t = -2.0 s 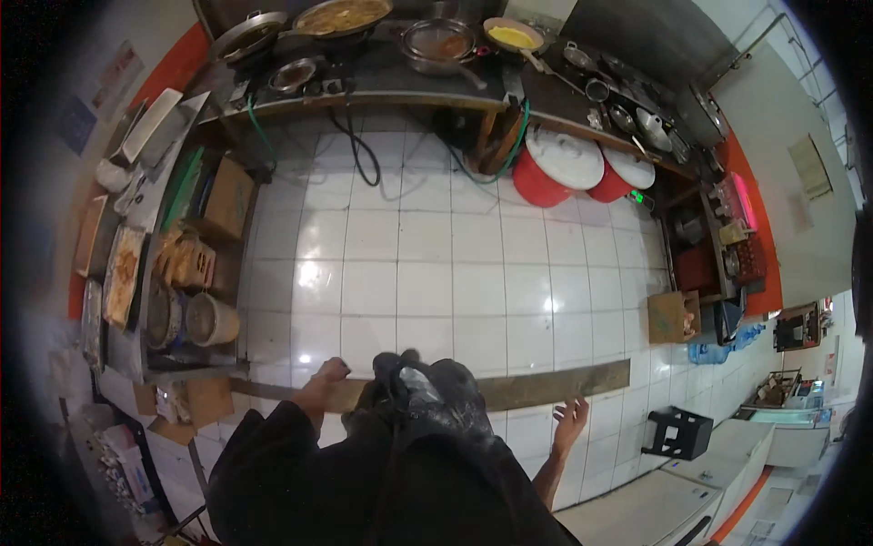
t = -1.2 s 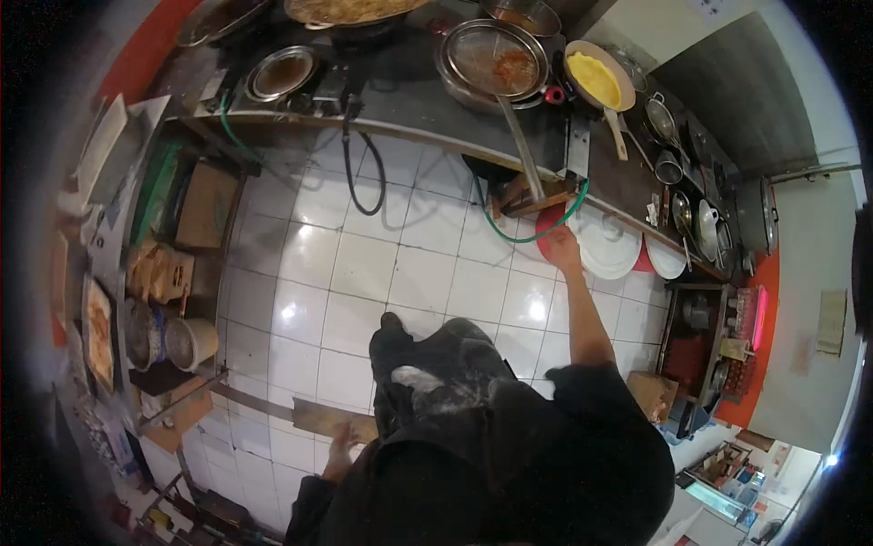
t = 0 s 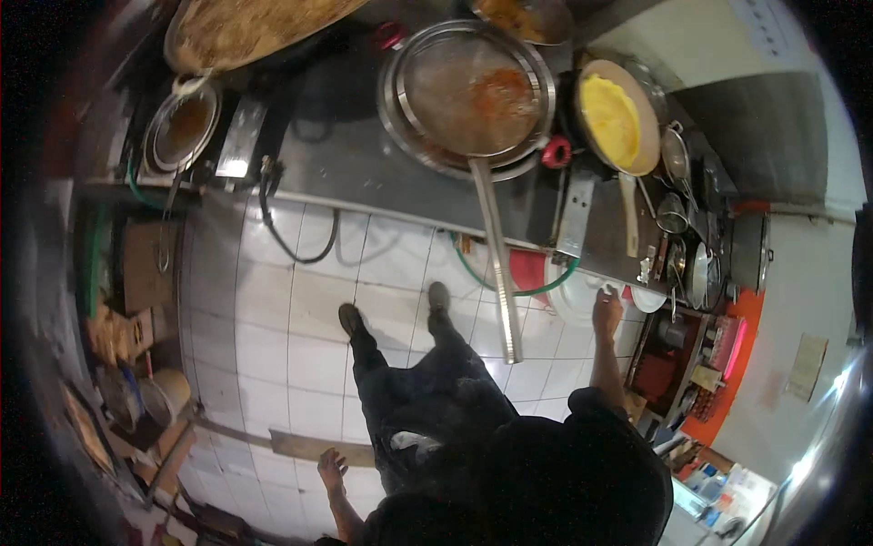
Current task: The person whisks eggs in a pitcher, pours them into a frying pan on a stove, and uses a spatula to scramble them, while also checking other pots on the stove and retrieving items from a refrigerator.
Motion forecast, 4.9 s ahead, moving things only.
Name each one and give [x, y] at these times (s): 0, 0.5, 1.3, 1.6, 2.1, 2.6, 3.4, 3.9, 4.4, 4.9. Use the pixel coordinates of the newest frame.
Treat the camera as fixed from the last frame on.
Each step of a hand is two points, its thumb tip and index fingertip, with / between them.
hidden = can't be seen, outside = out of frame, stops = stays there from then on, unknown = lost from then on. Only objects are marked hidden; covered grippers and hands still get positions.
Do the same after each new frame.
grey slotted spatula: [645, 195] [626, 174] [647, 113] [623, 103] [649, 145] [635, 130] [629, 137] [618, 134] [637, 125] [640, 107]
left hand: [333, 451]/[335, 449] [419, 452]/[419, 454] [521, 342]/[513, 336] [457, 387]/[453, 382] [461, 380]/[457, 380] [447, 363]/[444, 361] [446, 371]/[443, 369] [443, 372]/[441, 369] [444, 364]/[441, 360] [443, 374]/[441, 374]
right hand: [601, 288]/[608, 283] [630, 206]/[640, 199] [663, 131]/[660, 124] [650, 123]/[642, 113] [658, 165]/[650, 154] [646, 153]/[640, 149] [643, 155]/[639, 151] [637, 155]/[630, 147] [642, 152]/[637, 146] [655, 118]/[647, 115]

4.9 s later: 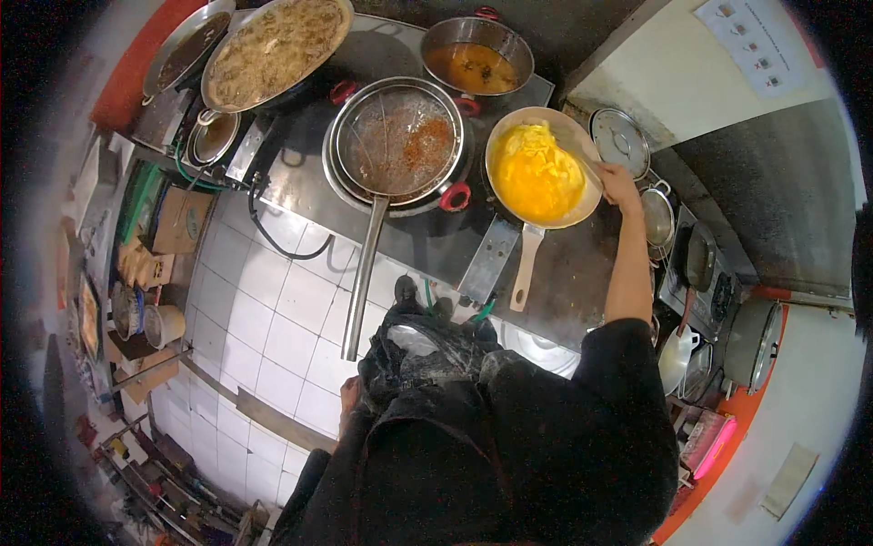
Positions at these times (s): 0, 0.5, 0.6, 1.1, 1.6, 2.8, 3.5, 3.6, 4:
grey slotted spatula: [582, 157] [560, 164] [594, 149] [579, 209] [563, 181] [534, 187] [562, 183] [599, 181] [545, 155]
right hand: [599, 168]/[596, 166] [594, 178]/[589, 169] [605, 163]/[602, 156] [605, 211]/[605, 213] [581, 211]/[583, 205] [560, 210]/[562, 211] [584, 211]/[585, 201] [610, 198]/[608, 191] [577, 171]/[573, 165]

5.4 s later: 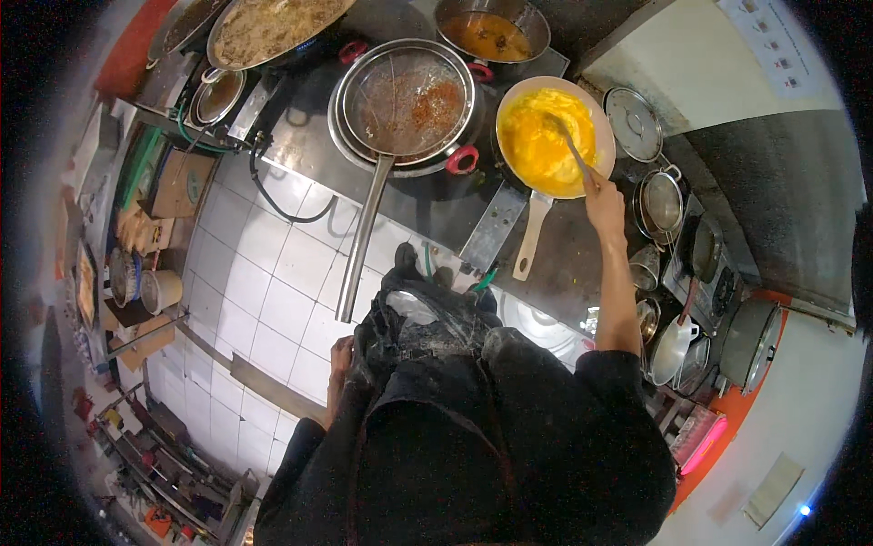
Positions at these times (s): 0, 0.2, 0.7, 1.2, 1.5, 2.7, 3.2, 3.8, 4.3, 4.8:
grey slotted spatula: [572, 145] [574, 164] [570, 164] [557, 185] [538, 131] [581, 131] [572, 156] [555, 175] stops
left hand: [353, 338]/[355, 338] [357, 341]/[358, 340] [355, 342]/[358, 342] [355, 346]/[358, 344] [349, 341]/[350, 339] [364, 369]/[365, 367] [367, 370]/[368, 367] [317, 369]/[320, 366] [230, 296]/[237, 294] [197, 216]/[206, 215]
right hand: [585, 180]/[588, 172] [583, 185]/[584, 181] [582, 185]/[584, 176] [593, 210]/[590, 204] [553, 161]/[552, 153] [593, 143]/[591, 140] [589, 184]/[592, 180] [564, 215]/[592, 198] [286, 180]/[307, 166] [191, 156]/[197, 160]

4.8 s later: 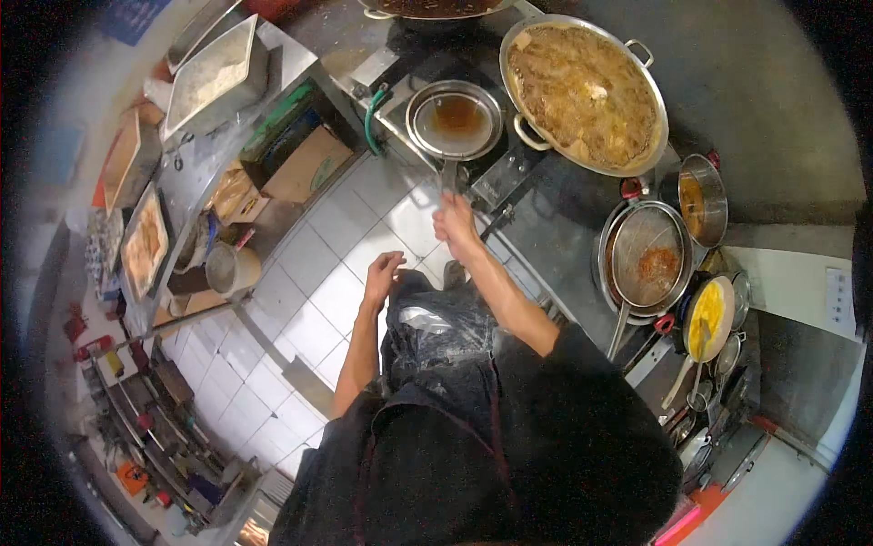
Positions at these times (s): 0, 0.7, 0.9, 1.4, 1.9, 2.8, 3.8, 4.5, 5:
fine mesh skimmer with flat handle: [453, 123] [426, 101] [446, 63] [675, 90] [645, 136] [593, 127] [628, 115] [648, 120] [670, 99]
left hand: [398, 258]/[401, 256] [347, 253]/[349, 257] [345, 254]/[346, 258] [364, 262]/[367, 261] [372, 264]/[375, 266] [376, 282]/[378, 283] [373, 278]/[376, 281] stops
right hand: [440, 196]/[437, 201] [445, 241]/[438, 229] [472, 229]/[464, 212] [689, 180]/[698, 167] [680, 190]/[677, 191] [603, 164]/[600, 160] [636, 197]/[634, 189] [640, 199]/[639, 189] [680, 201]/[689, 188]

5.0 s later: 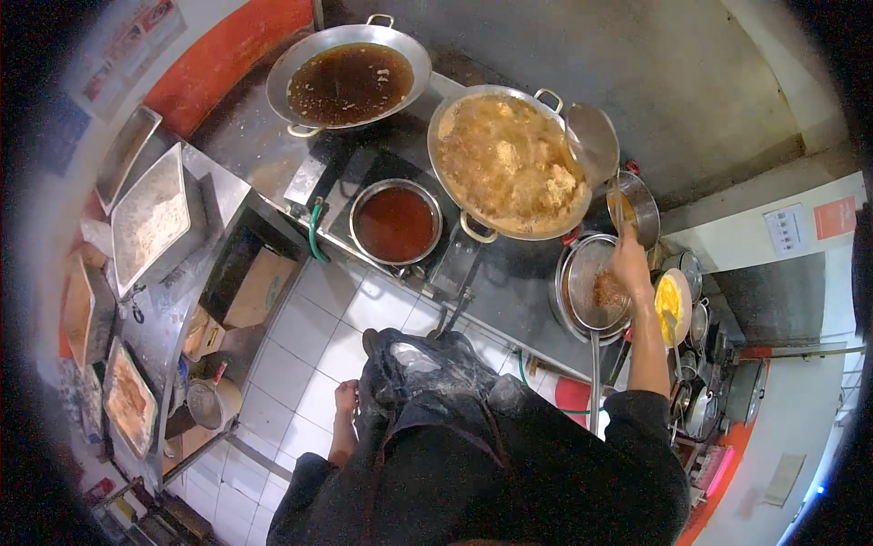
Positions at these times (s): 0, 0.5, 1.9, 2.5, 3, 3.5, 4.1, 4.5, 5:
fine mesh skimmer with flat handle: [591, 145] [569, 150] [521, 122] [512, 135] [542, 120] [548, 139] [593, 154] [457, 147] [412, 224]
left hand: [357, 380]/[360, 380] [354, 382]/[356, 383] [353, 383]/[355, 383] [352, 385]/[355, 384] [351, 384]/[355, 384] [353, 374]/[358, 374] [352, 374]/[354, 375] [317, 374]/[320, 373] [375, 339]/[376, 338]
right hand: [621, 243]/[625, 227] [585, 227]/[582, 217] [575, 224]/[572, 204] [572, 255]/[570, 233] [580, 234]/[577, 216] [585, 257]/[584, 233] [592, 280]/[599, 262] [444, 318]/[443, 294] [390, 310]/[389, 302]

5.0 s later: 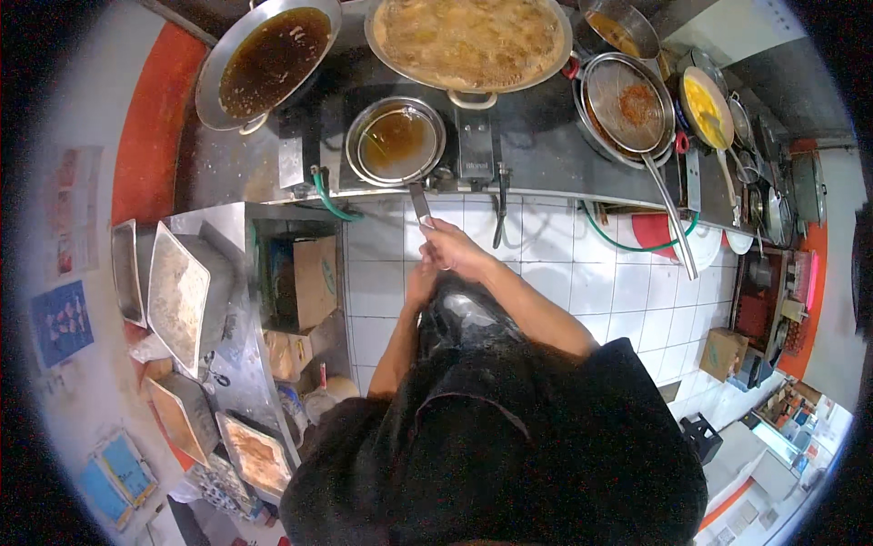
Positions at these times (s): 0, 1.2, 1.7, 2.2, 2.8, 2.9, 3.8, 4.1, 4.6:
grey slotted spatula: [720, 136] [720, 131] [710, 98] [710, 109] [730, 126] [728, 131] [720, 130] [693, 117] [720, 132]
fine mesh skimmer with flat handle: [400, 141] [425, 135] stops
left hand: [435, 267]/[436, 265] [595, 200]/[576, 192] [714, 210]/[706, 201] [717, 197]/[706, 190] [719, 184]/[711, 179] [718, 185]/[710, 179] [716, 186]/[702, 173] stops
right hand: [427, 231]/[424, 225] [723, 155]/[728, 143] [721, 110]/[714, 106] [731, 114]/[722, 109] [738, 126]/[736, 128] [736, 130]/[730, 131] [734, 121]/[726, 123] [716, 124]/[702, 120] [738, 134]/[727, 133]

